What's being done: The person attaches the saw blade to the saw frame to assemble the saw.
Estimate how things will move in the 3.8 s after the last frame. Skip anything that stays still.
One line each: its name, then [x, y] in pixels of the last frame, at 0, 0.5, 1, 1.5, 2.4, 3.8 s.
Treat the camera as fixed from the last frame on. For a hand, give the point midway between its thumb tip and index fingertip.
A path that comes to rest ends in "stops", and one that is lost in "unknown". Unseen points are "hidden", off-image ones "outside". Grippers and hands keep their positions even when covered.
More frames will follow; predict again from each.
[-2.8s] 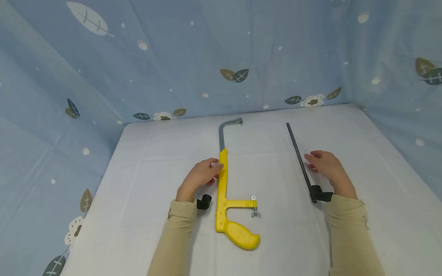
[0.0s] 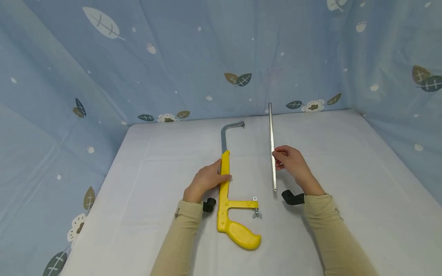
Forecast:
thin metal saw blade: [272, 147] [265, 150] [255, 156] [252, 160] stops
right hand: [273, 153] [265, 153] [254, 160] [252, 163] [249, 165] [249, 168]

